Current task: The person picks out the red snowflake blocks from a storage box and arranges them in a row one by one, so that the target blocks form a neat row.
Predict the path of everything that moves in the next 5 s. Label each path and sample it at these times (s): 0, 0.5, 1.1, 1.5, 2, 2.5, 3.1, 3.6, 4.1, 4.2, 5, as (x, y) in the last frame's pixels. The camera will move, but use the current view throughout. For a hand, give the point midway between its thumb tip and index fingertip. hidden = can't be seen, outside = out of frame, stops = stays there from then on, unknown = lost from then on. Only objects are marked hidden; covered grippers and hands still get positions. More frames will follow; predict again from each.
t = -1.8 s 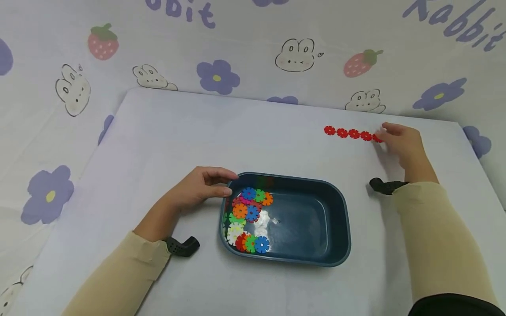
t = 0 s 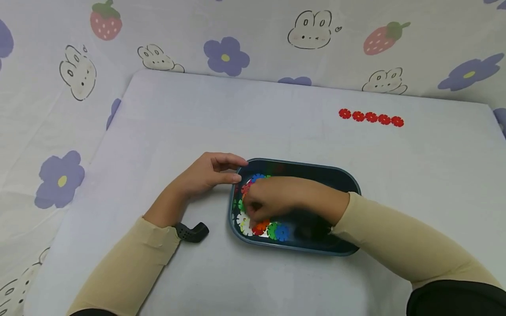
red snowflake block: (258, 228) (259, 228) (260, 189) (313, 102) (335, 112) stops
right hand: (256, 218) (264, 217) (260, 190) (307, 109) (330, 117) (327, 117) (319, 99) (254, 203) (257, 202) (257, 201) (253, 206)

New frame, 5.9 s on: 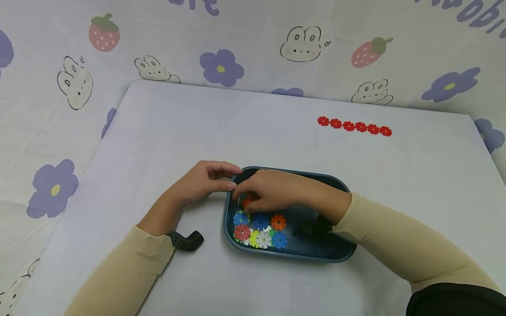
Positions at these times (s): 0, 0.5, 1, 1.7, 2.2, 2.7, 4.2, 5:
red snowflake block: (242, 232) (244, 233) (245, 209) (282, 141) (324, 106) (313, 118) hidden (312, 119)
right hand: (244, 204) (247, 233) (248, 209) (282, 144) (318, 114) (311, 123) (288, 123) (271, 237)

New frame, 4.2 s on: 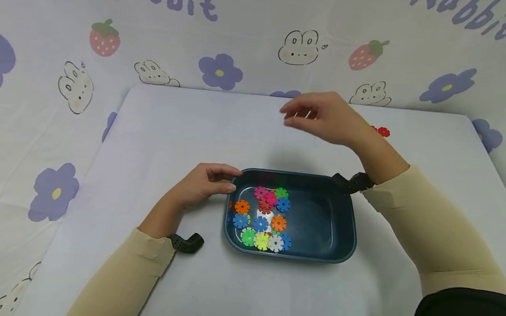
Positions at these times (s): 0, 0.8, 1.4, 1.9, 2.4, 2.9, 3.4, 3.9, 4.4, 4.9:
red snowflake block: hidden hidden hidden hidden (262, 212) (263, 208) (301, 175) (365, 124) (402, 130) (403, 131)
right hand: (286, 125) (270, 239) (276, 227) (278, 234) (265, 222) (266, 215) (291, 183) (351, 133) (383, 134) (388, 133)

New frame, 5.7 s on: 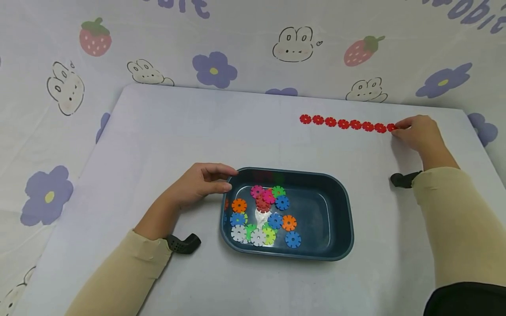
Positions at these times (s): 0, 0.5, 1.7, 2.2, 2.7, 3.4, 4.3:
red snowflake block: (263, 203) (263, 203) (263, 203) (264, 204) (270, 207) (281, 132) (294, 116)
right hand: (386, 133) (384, 131) (265, 194) (266, 204) (273, 209) (280, 137) (293, 123)

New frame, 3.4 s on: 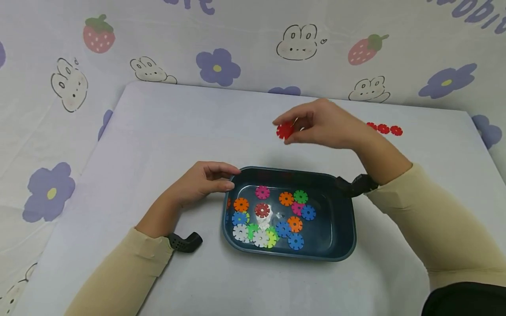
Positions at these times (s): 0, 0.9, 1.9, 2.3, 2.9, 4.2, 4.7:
red snowflake block: (285, 131) (297, 116) stops
red snowflake block: (263, 211) (263, 211) (263, 211) (263, 211) (264, 208) (349, 124) (414, 133)
right hand: (283, 136) (296, 122) (298, 100) (277, 114) (261, 204) (339, 131) (396, 137)

